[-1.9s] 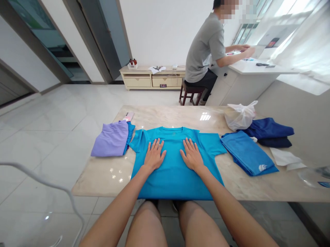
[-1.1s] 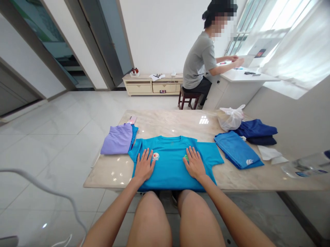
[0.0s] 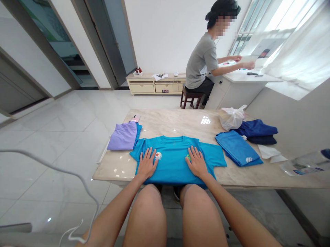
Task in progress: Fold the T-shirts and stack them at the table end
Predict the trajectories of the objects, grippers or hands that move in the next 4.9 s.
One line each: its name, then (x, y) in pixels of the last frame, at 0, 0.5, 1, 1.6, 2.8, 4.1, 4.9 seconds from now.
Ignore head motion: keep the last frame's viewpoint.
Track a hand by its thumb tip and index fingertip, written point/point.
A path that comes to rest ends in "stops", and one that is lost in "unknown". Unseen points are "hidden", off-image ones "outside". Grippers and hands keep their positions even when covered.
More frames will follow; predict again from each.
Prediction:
left hand: (156, 159)/(156, 150) (158, 147)/(157, 139) (158, 150)/(157, 142) (160, 146)/(160, 139) (138, 158)/(139, 150) stops
right hand: (186, 157)/(188, 148) (185, 146)/(187, 139) (185, 149)/(187, 141) (185, 144)/(186, 138) (217, 146)/(219, 147) (218, 142)/(220, 142) (217, 142)/(219, 136)

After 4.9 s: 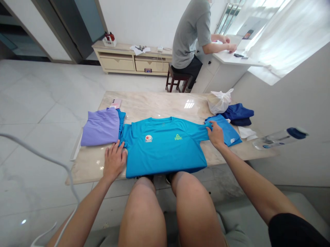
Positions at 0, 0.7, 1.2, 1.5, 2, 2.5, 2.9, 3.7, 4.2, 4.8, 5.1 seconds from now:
turquoise T-shirt: (164, 145) (163, 146) (164, 145) (170, 146) (169, 147) (168, 146) (168, 146) (176, 146) stops
left hand: (125, 151)/(124, 143) (125, 151)/(124, 143) (122, 152)/(119, 143) (125, 146)/(126, 142) (131, 134)/(128, 132) (130, 132)/(129, 136) (132, 135)/(125, 132) (155, 143)/(157, 137) (164, 140)/(163, 139) (161, 142)/(163, 134) (161, 144)/(162, 135)
right hand: (208, 127)/(209, 121) (188, 132)/(184, 127) (177, 141)/(176, 132) (196, 143)/(194, 135) (212, 144)/(211, 141) (210, 144)/(209, 143) stops

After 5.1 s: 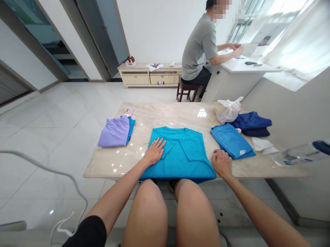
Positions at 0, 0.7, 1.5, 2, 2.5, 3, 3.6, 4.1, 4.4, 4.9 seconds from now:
turquoise T-shirt: (177, 153) (170, 155) (167, 160) (168, 159) (168, 153) (167, 120) (166, 143) (166, 143) (167, 143) (170, 146)
left hand: (164, 151)/(166, 142) (157, 154)/(158, 144) (147, 141)/(142, 135) (149, 144)/(146, 142) (149, 131)/(145, 131) (142, 84)/(136, 85) (141, 131)/(141, 132) (137, 151)/(141, 151) (149, 142)/(150, 135) (156, 145)/(156, 139)
right hand: (216, 156)/(214, 154) (182, 153)/(180, 144) (188, 143)/(189, 134) (188, 144)/(188, 140) (187, 129)/(190, 128) (196, 79)/(200, 83) (193, 137)/(192, 136) (193, 159)/(190, 158) (182, 147)/(183, 140) (182, 149)/(191, 142)

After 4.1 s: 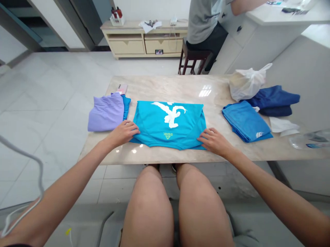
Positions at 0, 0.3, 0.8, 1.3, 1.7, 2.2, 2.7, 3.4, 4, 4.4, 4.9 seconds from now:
turquoise T-shirt: (169, 126) (169, 125) (173, 128) (181, 129) (175, 117) (171, 115) (169, 135) (168, 126) (171, 155) (167, 147) (167, 143)
left hand: (135, 136)/(140, 136) (149, 125)/(149, 116) (157, 128)/(157, 121) (170, 142)/(166, 135) (160, 119)/(160, 111) (155, 143)/(158, 134) (145, 163)/(150, 162) (153, 142)/(150, 141) (137, 169)/(132, 151) (144, 139)/(137, 132) (148, 136)/(147, 126)
right hand: (200, 143)/(197, 142) (188, 130)/(188, 121) (187, 131)/(198, 124) (201, 139)/(198, 135) (186, 128)/(189, 120) (189, 145)/(187, 134) (199, 161)/(192, 159) (194, 136)/(196, 142) (211, 152)/(210, 154) (188, 127)/(190, 133) (183, 131)/(181, 123)

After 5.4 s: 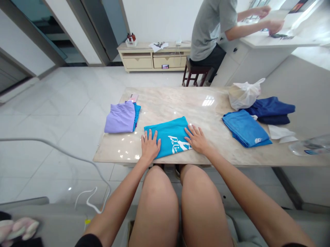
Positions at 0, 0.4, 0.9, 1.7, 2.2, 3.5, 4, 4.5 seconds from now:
turquoise T-shirt: (169, 137) (172, 136) (174, 143) (175, 136) (173, 129) (175, 134) (175, 137) (175, 140)
left hand: (160, 140)/(157, 132) (158, 137)/(161, 133) (156, 162)/(162, 153) (159, 153)/(163, 142) (165, 139)/(164, 136) (166, 157)/(169, 143) (162, 153)/(164, 152) (172, 155)/(171, 147)
right hand: (186, 138)/(184, 128) (184, 139)/(177, 134) (190, 162)/(180, 154) (186, 148)/(178, 141) (187, 143)/(178, 135) (189, 134)/(186, 136) (195, 150)/(187, 150) (188, 148)/(183, 150)

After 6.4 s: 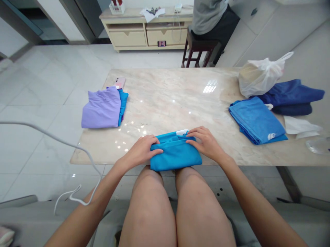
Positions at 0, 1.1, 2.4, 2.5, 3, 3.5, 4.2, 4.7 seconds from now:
turquoise T-shirt: (175, 151) (172, 151) (169, 146) (168, 147) (170, 141) (167, 139) (166, 134) (168, 137)
left hand: (162, 150)/(159, 148) (154, 144)/(151, 141) (166, 142)/(168, 132) (164, 142)/(166, 132) (165, 141)/(170, 129) (163, 140)/(167, 128) (161, 137)/(163, 129) (163, 141)/(153, 137)
right hand: (186, 142)/(185, 139) (185, 140)/(187, 138) (180, 128)/(175, 125) (174, 137)/(171, 128) (174, 126)/(173, 119) (168, 142)/(169, 128) (199, 141)/(199, 132) (198, 141)/(199, 131)

